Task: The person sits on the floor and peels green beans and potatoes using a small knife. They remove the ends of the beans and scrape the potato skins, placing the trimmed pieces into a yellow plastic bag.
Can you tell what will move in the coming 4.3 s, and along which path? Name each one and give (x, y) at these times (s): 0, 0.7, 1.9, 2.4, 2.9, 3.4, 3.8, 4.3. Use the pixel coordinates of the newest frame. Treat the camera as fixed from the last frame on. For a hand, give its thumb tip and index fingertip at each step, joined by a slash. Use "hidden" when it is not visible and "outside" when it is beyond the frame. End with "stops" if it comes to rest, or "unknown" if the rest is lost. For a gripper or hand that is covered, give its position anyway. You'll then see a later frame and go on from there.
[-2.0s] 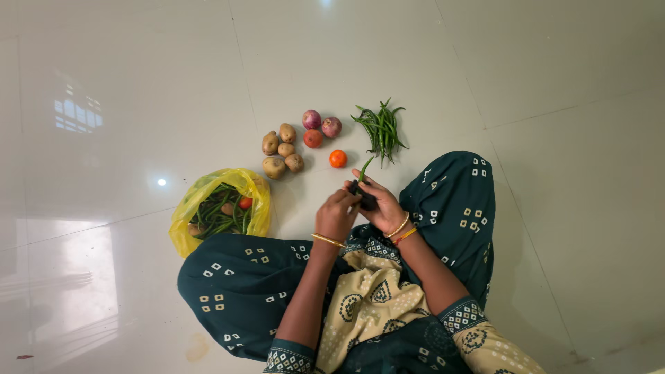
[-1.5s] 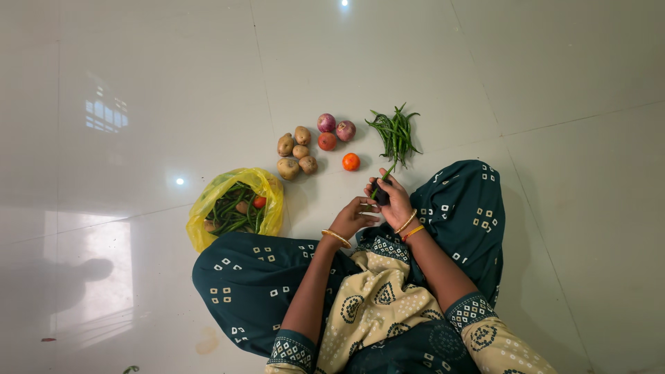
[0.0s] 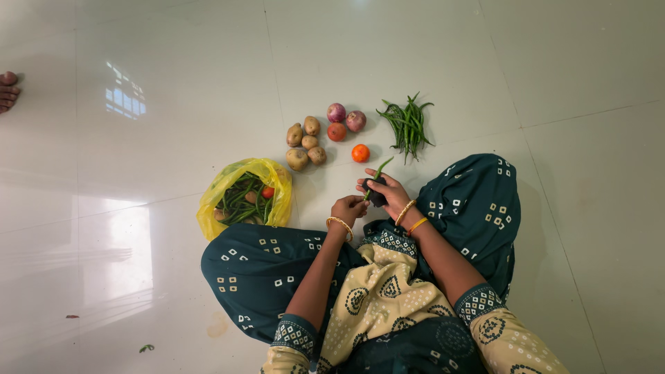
green chili: (376, 177) (368, 174) (374, 182) (376, 187) (368, 179) (343, 193) (346, 192) (352, 175)
small dark cloth: (376, 193) (370, 201) (377, 193) (386, 186) (368, 199) (357, 209) (359, 204) (364, 205)
left hand: (367, 202)/(365, 200) (361, 207)/(359, 202) (358, 201)/(362, 203) (358, 203)/(363, 209) (354, 195)/(351, 192) (347, 188)/(345, 188) (351, 190)/(350, 187) (355, 192)/(343, 182)
right hand: (372, 182)/(367, 172) (361, 196)/(355, 182) (371, 185)/(369, 170) (383, 175)/(383, 164) (359, 192)/(358, 180) (349, 212)/(347, 200) (351, 209)/(351, 190) (353, 201)/(352, 186)

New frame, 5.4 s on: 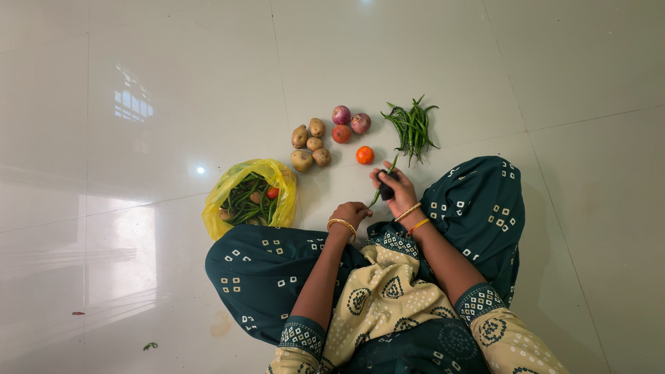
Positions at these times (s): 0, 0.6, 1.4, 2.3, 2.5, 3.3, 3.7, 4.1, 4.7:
small dark cloth: (388, 186) (389, 185) (396, 180) (383, 189) (373, 199) (372, 200) (377, 195) (372, 198) (372, 199)
left hand: (370, 212)/(367, 212) (369, 207)/(367, 208) (371, 207)/(367, 209) (367, 205)/(364, 205) (365, 204)/(359, 202) (365, 207)/(360, 206) (367, 200)/(365, 200) (364, 203)/(358, 200) (365, 204)/(358, 202)
right hand: (382, 175)/(385, 164) (384, 174)/(384, 163) (399, 166)/(393, 160) (382, 174)/(376, 168) (367, 186)/(362, 178) (364, 192)/(360, 183) (371, 182)/(367, 174) (362, 194)/(359, 180) (363, 195)/(359, 181)

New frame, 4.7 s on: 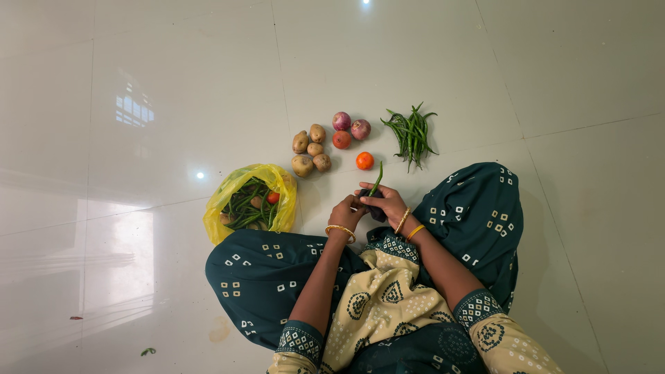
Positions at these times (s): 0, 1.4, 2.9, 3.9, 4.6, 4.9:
green chili: (376, 182) (379, 185) (379, 188) (376, 182) (345, 191) (359, 192)
small dark cloth: (374, 204) (377, 201) (388, 193) (374, 203) (362, 212) (369, 210)
left hand: (367, 209)/(360, 207) (359, 203)/(360, 202) (363, 203)/(365, 204) (364, 206)/(362, 203) (341, 185)/(339, 184) (361, 195)/(358, 193)
right hand: (365, 200)/(361, 186) (368, 195)/(366, 182) (383, 181)/(382, 169) (367, 194)/(363, 181) (355, 217)/(347, 204) (358, 207)/(355, 197)

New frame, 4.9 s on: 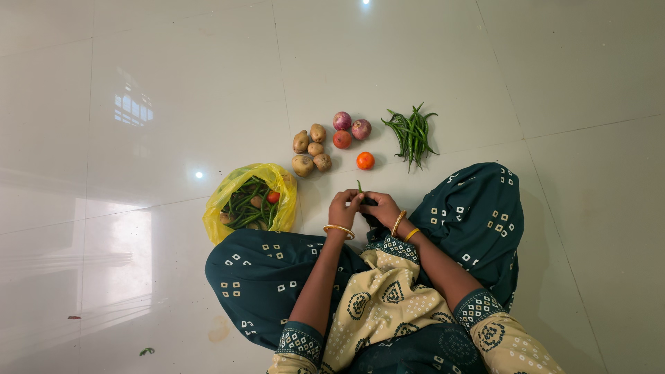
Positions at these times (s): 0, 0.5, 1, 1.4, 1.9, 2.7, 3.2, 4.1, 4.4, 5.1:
green chili: (359, 192) (353, 190) (380, 178) (388, 192) (383, 184) (383, 186) (383, 181) (381, 183) (383, 185) (383, 191)
small dark cloth: (369, 210) (364, 209) (380, 199) (400, 184) (387, 194) (391, 189) (385, 196) (380, 200) (385, 197) (391, 195)
left hand: (361, 195)/(358, 193) (352, 188)/(351, 188) (369, 210)/(369, 208) (370, 213)/(367, 213) (363, 205)/(367, 204) (364, 207)/(368, 209) (365, 205)/(369, 209) (369, 209)/(367, 209) (370, 211)/(369, 210) (365, 212)/(366, 213)
right hand: (358, 207)/(355, 197) (355, 213)/(351, 202) (372, 188)/(371, 175) (396, 172)/(400, 158) (380, 184)/(382, 167) (384, 180)/(385, 164) (377, 188)/(376, 172) (372, 195)/(371, 180) (377, 189)/(377, 175) (385, 186)/(385, 173)

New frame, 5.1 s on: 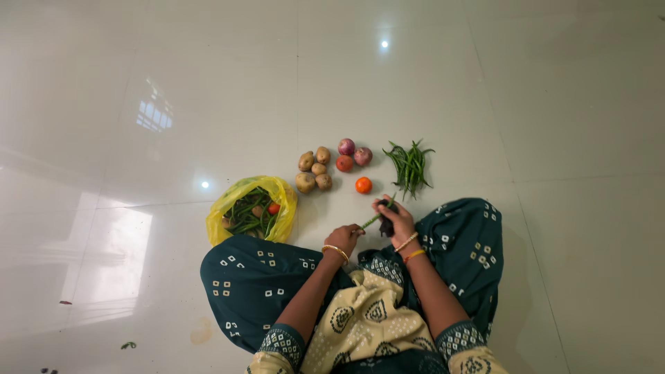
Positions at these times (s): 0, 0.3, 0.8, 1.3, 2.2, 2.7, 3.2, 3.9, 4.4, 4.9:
green chili: (379, 213) (376, 206) (439, 168) (412, 183) (454, 161) (428, 167) (415, 174) (405, 180) stops
small dark cloth: (387, 218) (371, 230) (431, 198) (407, 210) (459, 186) (440, 182) (435, 183) (427, 185) (427, 200) (410, 210)
yellow plastic bag of vegetables: (251, 212) (251, 212) (252, 214) (251, 214) (248, 197) (242, 199) stops
left hand: (360, 232)/(361, 232) (360, 231)/(359, 235) (283, 211)/(255, 209) (305, 208)/(263, 207) (300, 197)/(263, 187) (296, 208)/(280, 187) (238, 203)/(239, 194) (244, 205)/(243, 200) (253, 201)/(246, 192) (254, 205)/(248, 198)
right hand: (382, 208)/(384, 196) (363, 225)/(361, 213) (421, 186)/(423, 175) (401, 194)/(404, 185) (449, 177)/(452, 169) (437, 184)/(436, 171) (420, 185)/(421, 170) (425, 184)/(422, 171) (424, 197)/(422, 186) (407, 200)/(407, 190)

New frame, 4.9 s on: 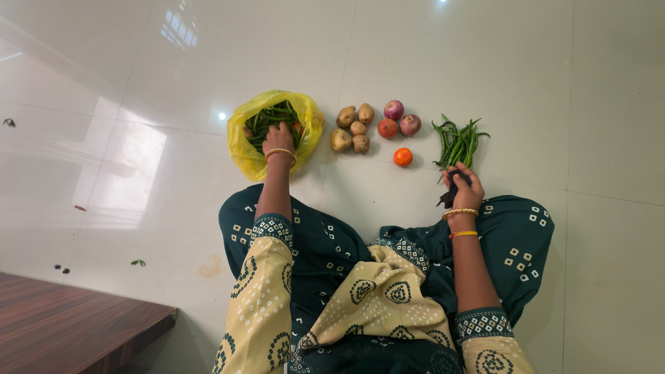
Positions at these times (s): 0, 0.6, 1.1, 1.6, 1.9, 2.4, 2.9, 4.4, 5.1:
small dark cloth: (455, 187) (431, 192) (429, 179) (430, 169) (452, 105) (421, 128) (399, 146) (408, 141) (410, 142)
small brown potato: hidden (319, 107) (398, 192) (416, 172) (397, 110) (402, 143) (391, 161) (419, 157) (407, 163)
left hand: (287, 139)/(283, 130) (311, 109)/(303, 105) (401, 211)/(399, 192) (423, 197)/(424, 175) (409, 138)/(402, 113) (411, 150)/(410, 122) (383, 170)/(386, 145) (392, 141)/(401, 120) (395, 155)/(402, 138)
right hand: (455, 175)/(458, 165) (443, 170)/(435, 172) (432, 180)/(441, 163) (435, 163)/(435, 156) (452, 106)/(464, 66) (416, 119)/(409, 106) (397, 151)/(404, 135) (402, 154)/(412, 132) (417, 150)/(417, 133)

